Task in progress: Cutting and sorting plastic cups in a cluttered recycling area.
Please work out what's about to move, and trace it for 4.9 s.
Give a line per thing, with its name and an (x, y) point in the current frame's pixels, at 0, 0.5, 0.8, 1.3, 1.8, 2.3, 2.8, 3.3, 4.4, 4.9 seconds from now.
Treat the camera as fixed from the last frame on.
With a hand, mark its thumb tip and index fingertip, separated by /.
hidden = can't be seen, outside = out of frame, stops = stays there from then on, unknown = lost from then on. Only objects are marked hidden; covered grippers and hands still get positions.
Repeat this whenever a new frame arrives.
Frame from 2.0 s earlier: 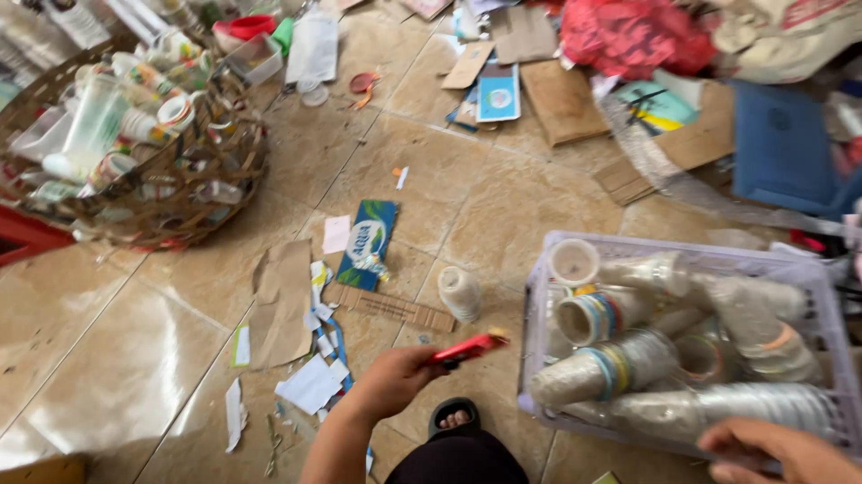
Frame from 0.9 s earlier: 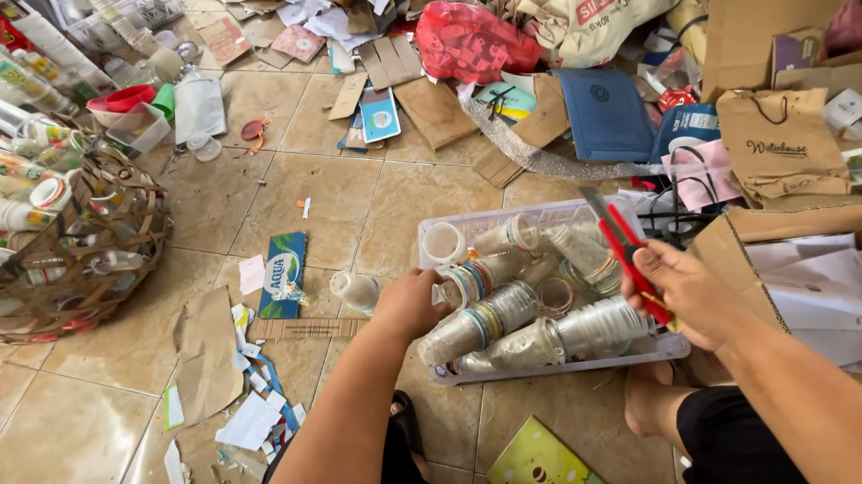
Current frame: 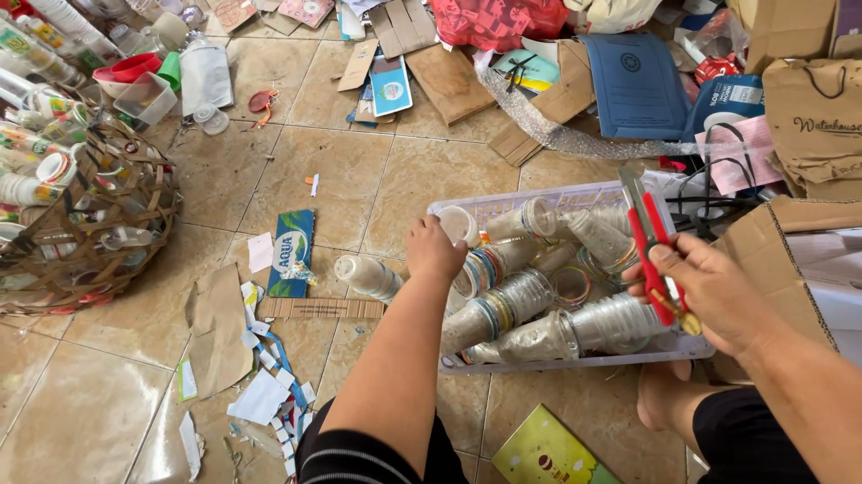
red utility knife: (653, 251) (634, 262) (638, 258) (610, 247) (608, 255) (653, 246) (638, 247) (638, 264) (727, 208) (663, 241)
clear plastic cup: (455, 226) (461, 220) (466, 214) (564, 269) (569, 271) (602, 267) (594, 275) (592, 271) (655, 229) (596, 236)
short stack of clear plastic cups: (457, 233) (464, 224) (468, 218) (544, 263) (549, 265) (538, 261) (527, 254) (531, 266) (570, 240) (583, 263)
left hand: (464, 247)/(435, 222) (480, 241)/(441, 211) (480, 235)/(442, 200) (560, 295)/(535, 240) (559, 293)/(528, 247) (530, 273)/(505, 241) (532, 267)/(496, 231) (529, 286)/(497, 247) (557, 253)/(530, 231) (609, 261)/(569, 210)
right hand: (660, 247)/(645, 256) (637, 256)/(622, 264) (638, 254)/(627, 263) (589, 273)/(602, 263) (584, 276)/(600, 264) (623, 254)/(636, 249) (613, 276)/(629, 268) (609, 285)/(633, 275) (689, 205)/(693, 209) (648, 209)/(620, 222)

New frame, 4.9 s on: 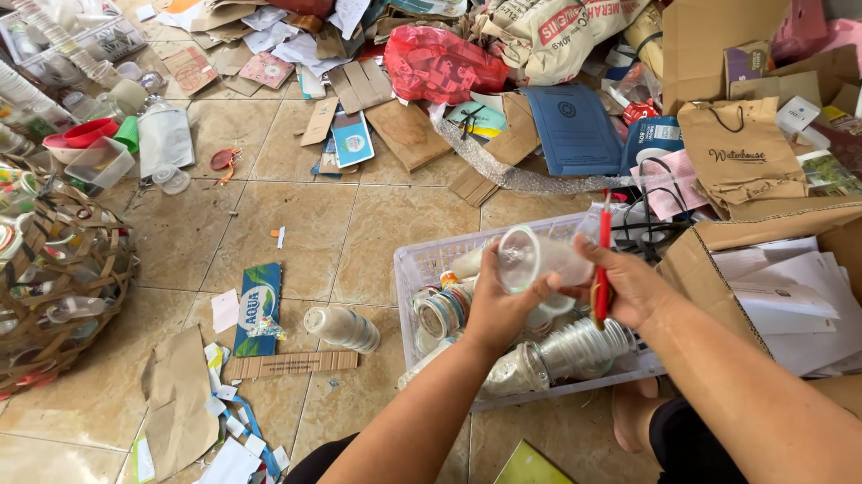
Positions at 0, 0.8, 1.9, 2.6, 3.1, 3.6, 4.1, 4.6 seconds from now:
red utility knife: (602, 262) (538, 325) (527, 318) (520, 311) stops
clear plastic cup: (541, 262) (469, 304) (485, 313) stops
left hand: (555, 283)/(518, 242) (500, 330)/(452, 270) (498, 316)/(465, 284) (493, 312)/(460, 285) (491, 315)/(463, 284) stops
right hand: (585, 235)/(565, 249) (537, 343)/(518, 303) (525, 330)/(511, 290) (518, 325)/(505, 287) (520, 324)/(506, 288) (523, 325)/(506, 290) stops

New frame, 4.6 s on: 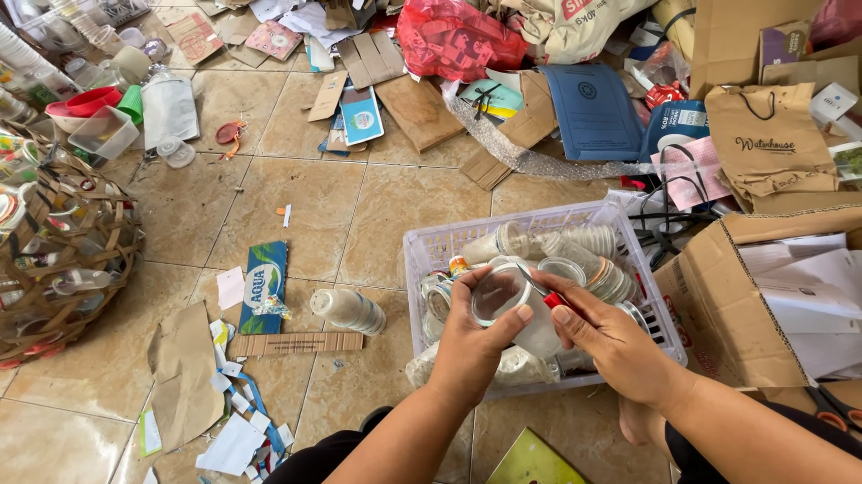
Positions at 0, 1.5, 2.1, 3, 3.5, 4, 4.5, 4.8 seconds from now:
red utility knife: (554, 301) (562, 296) (562, 296) (561, 299) (562, 299) (560, 293) (572, 315) (557, 314)
left hand: (521, 310)/(494, 271) (528, 307)/(496, 262) (521, 304)/(494, 261) (521, 313)/(501, 266) (520, 318)/(503, 266) (525, 331)/(510, 271) (515, 322)/(502, 260) (516, 310)/(500, 265)

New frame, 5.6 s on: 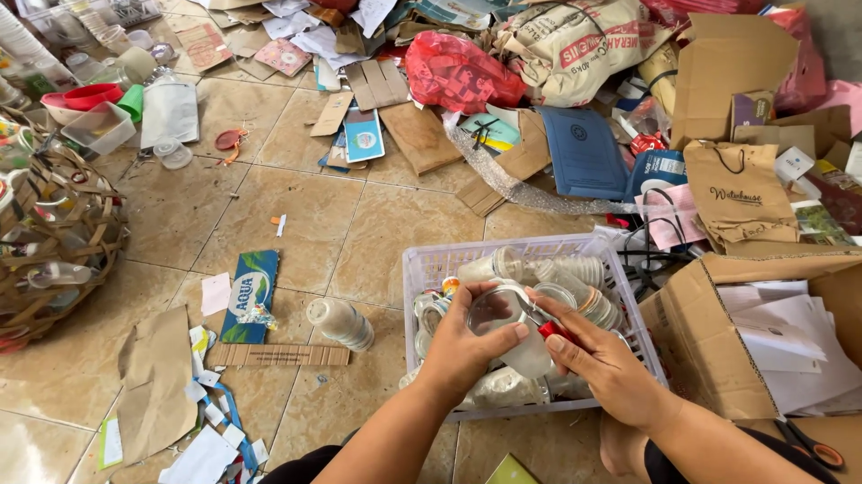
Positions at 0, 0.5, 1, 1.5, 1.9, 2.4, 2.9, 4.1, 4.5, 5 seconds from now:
red utility knife: (550, 329) (548, 324) (554, 331) (556, 329) (559, 328) (565, 328) (551, 325) (551, 323) (556, 324) (569, 315)
left hand: (521, 332)/(498, 291) (519, 332)/(496, 292) (519, 331)/(501, 290) (521, 334)/(504, 293) (526, 344)/(511, 297) (516, 332)/(503, 281) (528, 330)/(493, 280) (531, 338)/(504, 292) (524, 336)/(503, 284) (540, 354)/(513, 280)
right hand: (551, 344)/(533, 300) (549, 338)/(530, 298) (558, 338)/(534, 299) (560, 333)/(534, 298) (556, 325)/(527, 295) (567, 327)/(538, 298) (551, 338)/(535, 295) (553, 330)/(532, 294) (561, 328)/(534, 296) (568, 315)/(547, 282)

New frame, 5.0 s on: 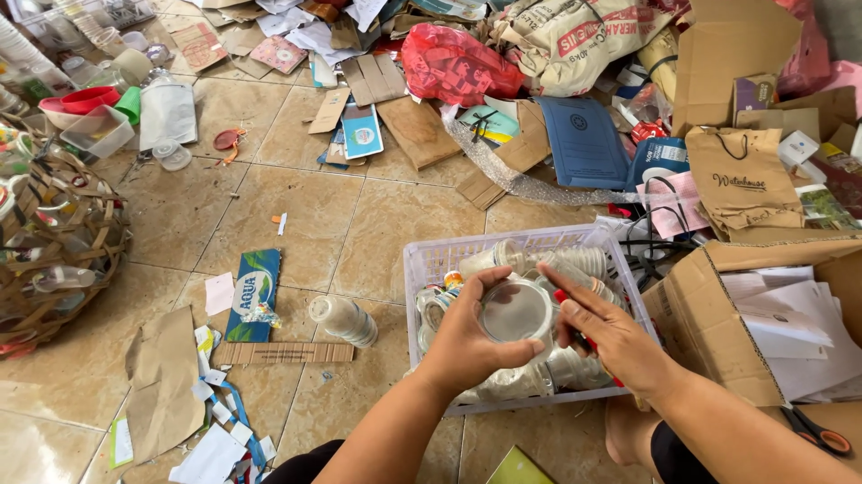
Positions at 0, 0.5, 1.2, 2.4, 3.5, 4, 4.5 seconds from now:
red utility knife: (568, 307) (604, 321) (609, 319) (561, 316) stops
clear plastic cup: (516, 315) (526, 318) (528, 316) (503, 306) (498, 312) (505, 317) (505, 316)
left hand: (539, 347)/(511, 273) (542, 358)/(512, 284) (551, 364)/(509, 278) (514, 331)/(487, 272) (508, 313)/(483, 277) (514, 319)/(490, 281) (518, 323)/(492, 280)
right hand: (568, 307)/(546, 273) (561, 316)/(564, 308) (567, 307)/(570, 303) (565, 326)/(541, 285) (550, 327)/(528, 287) (557, 316)/(530, 281) (560, 314)/(530, 284)

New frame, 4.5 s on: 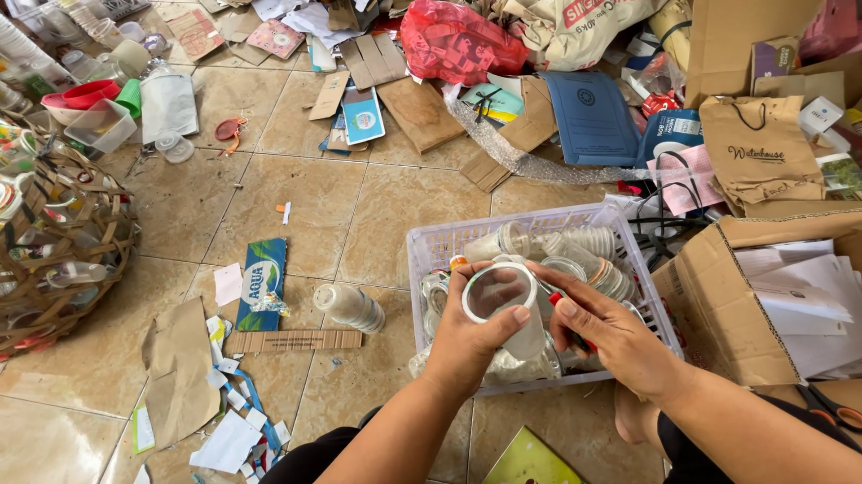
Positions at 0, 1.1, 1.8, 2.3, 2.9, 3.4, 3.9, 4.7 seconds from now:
red utility knife: (559, 304) (558, 303) (545, 295) (598, 307) (557, 304) (589, 312) (555, 298) (551, 302)
clear plastic cup: (506, 305) (510, 308) (503, 309) (505, 294) (499, 296) (507, 302) (516, 326) (510, 333)
left hand: (520, 312)/(493, 268) (513, 311)/(499, 270) (511, 305)/(489, 272) (525, 320)/(498, 264) (527, 318)/(488, 260) (509, 300)/(494, 260) (495, 289)/(503, 274) (498, 280)/(506, 288)
right hand: (564, 302)/(533, 271) (563, 302)/(532, 270) (546, 306)/(525, 270) (585, 281)/(557, 257) (561, 307)/(534, 276) (578, 288)/(548, 265) (557, 305)/(534, 273) (555, 311)/(530, 284)

